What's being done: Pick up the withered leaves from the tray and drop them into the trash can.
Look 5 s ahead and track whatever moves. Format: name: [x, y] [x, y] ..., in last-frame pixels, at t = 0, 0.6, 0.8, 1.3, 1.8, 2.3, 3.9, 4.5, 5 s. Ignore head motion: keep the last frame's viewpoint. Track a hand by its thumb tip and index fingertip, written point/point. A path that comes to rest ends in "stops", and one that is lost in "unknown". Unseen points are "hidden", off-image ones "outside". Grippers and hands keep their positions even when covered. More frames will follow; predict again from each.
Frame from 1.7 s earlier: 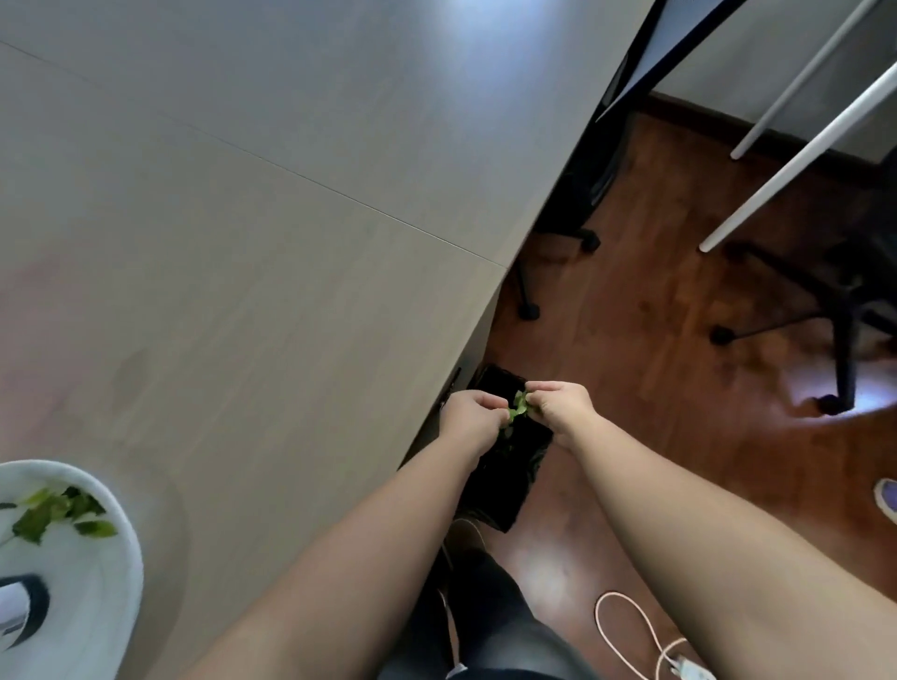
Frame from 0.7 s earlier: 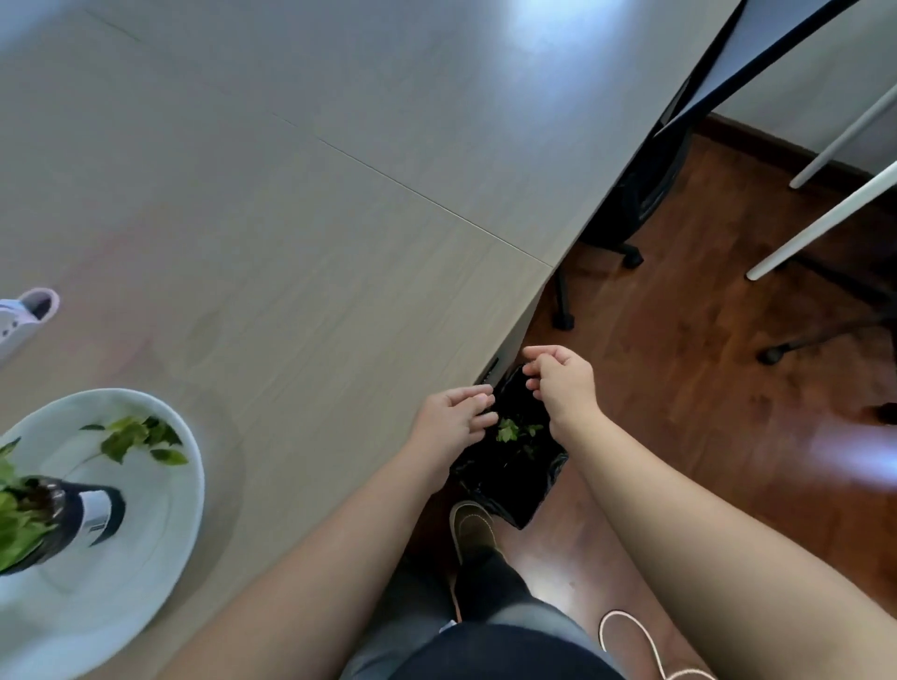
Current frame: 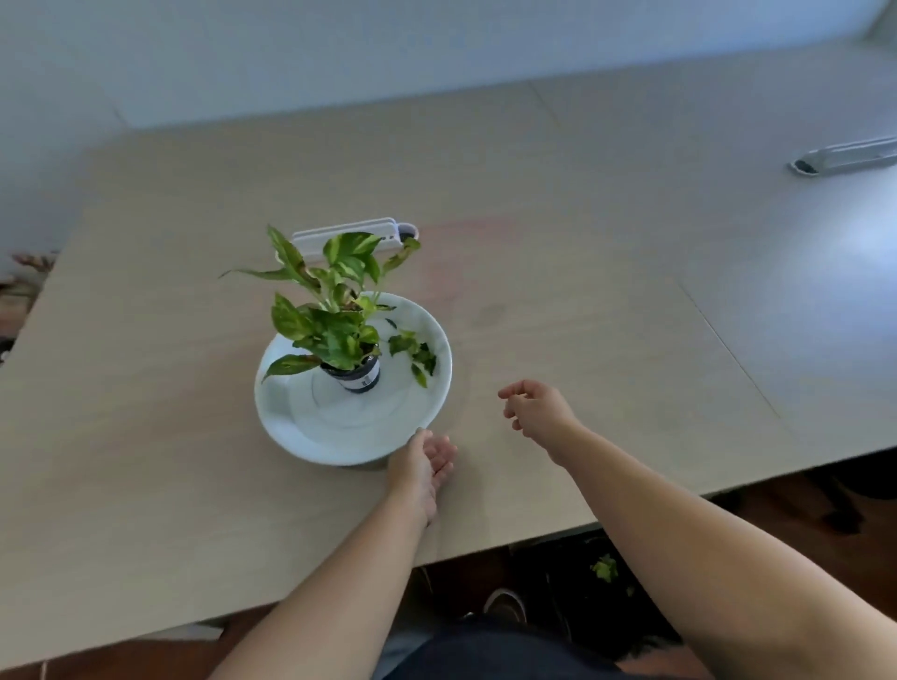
white round tray: [353, 381] [310, 370] [299, 365] [308, 346] stops
potted pothos plant: [343, 344] [299, 332] [287, 326] [303, 313] [306, 320] stops
bunch of withered leaves: [423, 363] [423, 363] [423, 363] [423, 363] [331, 401] [325, 406] [305, 393] stops
bunch of withered leaves: [405, 344] [405, 344] [405, 344] [405, 344] [405, 344] [405, 344] [360, 409] [354, 416] [346, 413]
left hand: [423, 433]/[437, 434] [288, 446]/[301, 446] [247, 436]/[260, 441] [220, 386]/[228, 396] [323, 392]/[301, 382] [315, 408]/[299, 391] [287, 395]/[295, 392] stops
right hand: [518, 406]/[500, 400] [421, 400]/[379, 374] [399, 397]/[360, 375] [375, 410]/[346, 397] [372, 390]/[362, 379] [376, 392]/[368, 389] [352, 388]/[348, 392] [355, 404]/[339, 411] [308, 409]/[349, 380]

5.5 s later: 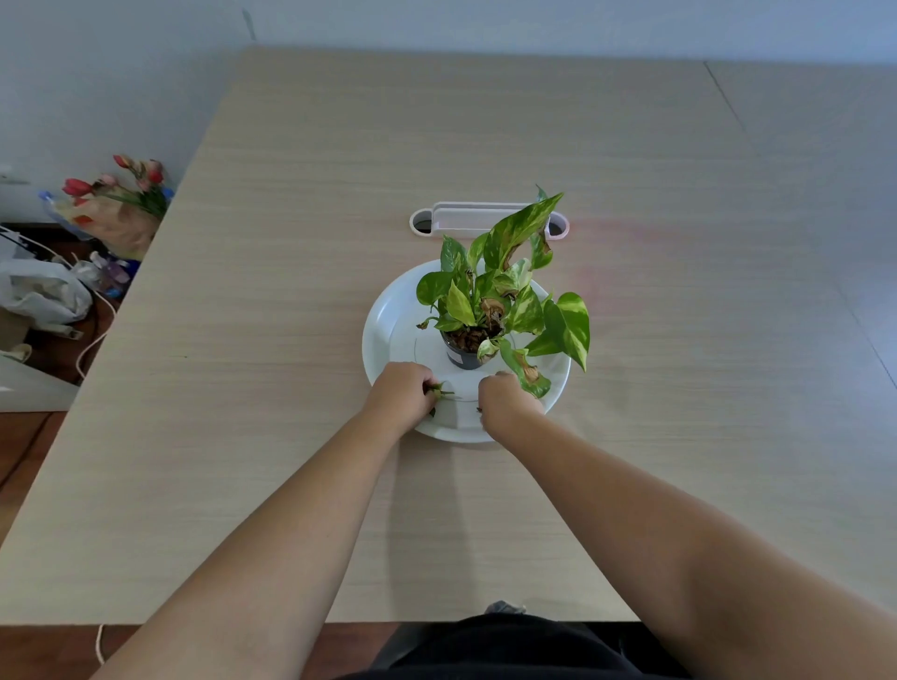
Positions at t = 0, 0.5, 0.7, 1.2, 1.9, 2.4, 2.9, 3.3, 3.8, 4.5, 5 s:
bunch of withered leaves: [436, 390] [437, 391] [437, 390] [471, 410] [491, 417] [496, 413] [476, 399] [589, 462] [787, 608] outside outside
bunch of withered leaves: [480, 406] [496, 396] [503, 393] [511, 391] hidden hidden [561, 396] [638, 457] [841, 652] outside outside
left hand: [430, 392]/[437, 392] [427, 394]/[436, 392] [427, 393]/[437, 389] [462, 407]/[479, 401] [483, 414]/[499, 414] [491, 408]/[499, 408] [478, 401]/[482, 397] [599, 467]/[602, 458] [792, 619]/[802, 618] outside outside

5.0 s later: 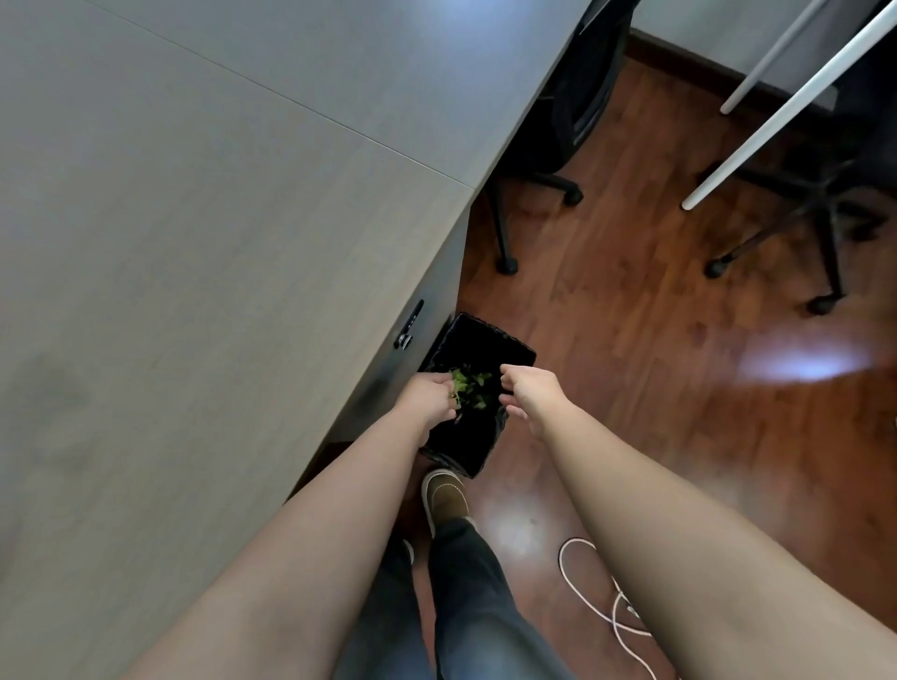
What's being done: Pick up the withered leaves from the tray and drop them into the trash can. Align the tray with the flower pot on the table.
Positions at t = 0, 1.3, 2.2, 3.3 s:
left hand: [450, 388]/[464, 385] outside outside outside
right hand: [503, 373]/[498, 375] outside/[29, 473] outside outside

